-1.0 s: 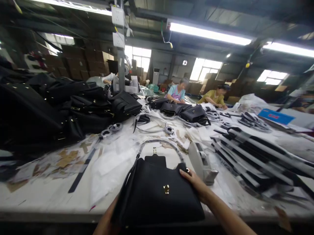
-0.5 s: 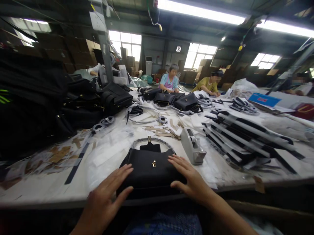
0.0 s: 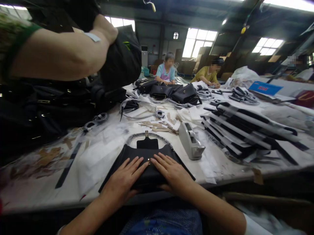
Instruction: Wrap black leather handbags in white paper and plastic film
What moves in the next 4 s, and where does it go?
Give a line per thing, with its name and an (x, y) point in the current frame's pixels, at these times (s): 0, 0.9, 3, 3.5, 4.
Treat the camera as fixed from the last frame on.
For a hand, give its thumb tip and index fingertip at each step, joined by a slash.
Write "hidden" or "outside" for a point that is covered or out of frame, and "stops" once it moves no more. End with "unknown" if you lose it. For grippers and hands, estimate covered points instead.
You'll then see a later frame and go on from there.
black leather handbag: (147, 168) (147, 161) (152, 177) (149, 185) (149, 176)
left hand: (135, 185)/(148, 163) (133, 178)/(148, 171) (148, 156)/(151, 145) unknown
right hand: (160, 185)/(151, 159) (161, 176)/(151, 167) (167, 199)/(161, 199) (169, 196)/(162, 193) (166, 187)/(161, 184)

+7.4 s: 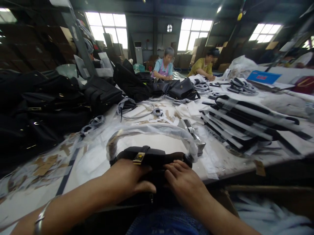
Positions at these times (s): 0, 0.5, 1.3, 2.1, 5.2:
black leather handbag: (153, 175) (149, 177) (148, 161) (148, 163) hidden
left hand: (152, 192)/(152, 171) (147, 154)/(145, 155) (139, 176)/(151, 167) (142, 188)/(154, 177) unknown
right hand: (165, 180)/(164, 175) (161, 158)/(161, 152) (163, 175)/(151, 165) unknown

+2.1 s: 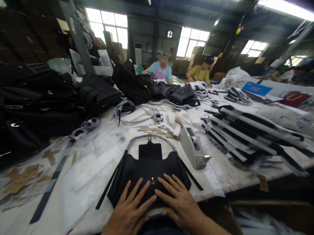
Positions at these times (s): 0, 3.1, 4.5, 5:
white wrapping paper sheet: hidden (129, 122) (154, 168) (162, 175)

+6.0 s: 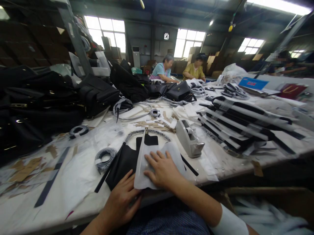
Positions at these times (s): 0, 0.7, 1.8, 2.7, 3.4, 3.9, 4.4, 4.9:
white wrapping paper sheet: (158, 164) (144, 165) (147, 164) (146, 164) (146, 164) (146, 164) (144, 164) (144, 163)
left hand: (138, 195)/(148, 185) (145, 203)/(150, 198) (144, 172)/(146, 160) (141, 176)/(149, 167) (140, 176)/(148, 168) (141, 176)/(149, 169) (140, 175)/(149, 167) (140, 175)/(149, 165)
right hand: (144, 172)/(145, 156) (145, 172)/(146, 155) (154, 163)/(147, 160) (151, 173)/(147, 170) (152, 171)/(147, 170) (152, 173)/(149, 172) (154, 173)/(145, 168) (153, 172)/(147, 168)

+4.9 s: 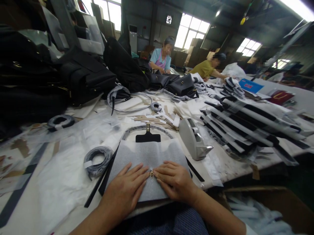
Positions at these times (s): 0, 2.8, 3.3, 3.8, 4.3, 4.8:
black leather handbag: (148, 171) hidden (149, 153) (150, 158) (151, 168) (150, 170)
white wrapping paper sheet: (147, 168) hidden (148, 154) (150, 158) (151, 169) (150, 170)

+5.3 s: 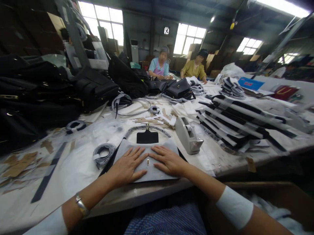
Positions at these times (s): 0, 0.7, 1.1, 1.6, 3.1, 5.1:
black leather handbag: (147, 161) (147, 160) (148, 161) (148, 163) (146, 160) (142, 153)
white wrapping paper sheet: (147, 161) (151, 160) (149, 163) (148, 164) (146, 161) (134, 153)
left hand: (146, 172)/(149, 154) (145, 173)/(149, 155) (144, 173)/(147, 158) (144, 176)/(150, 171) (150, 174)/(152, 172) unknown
right hand: (155, 166)/(149, 155) (147, 135)/(146, 134) (153, 158)/(145, 157) (152, 161)/(145, 160) (155, 172)/(153, 155) (128, 101)/(130, 102)

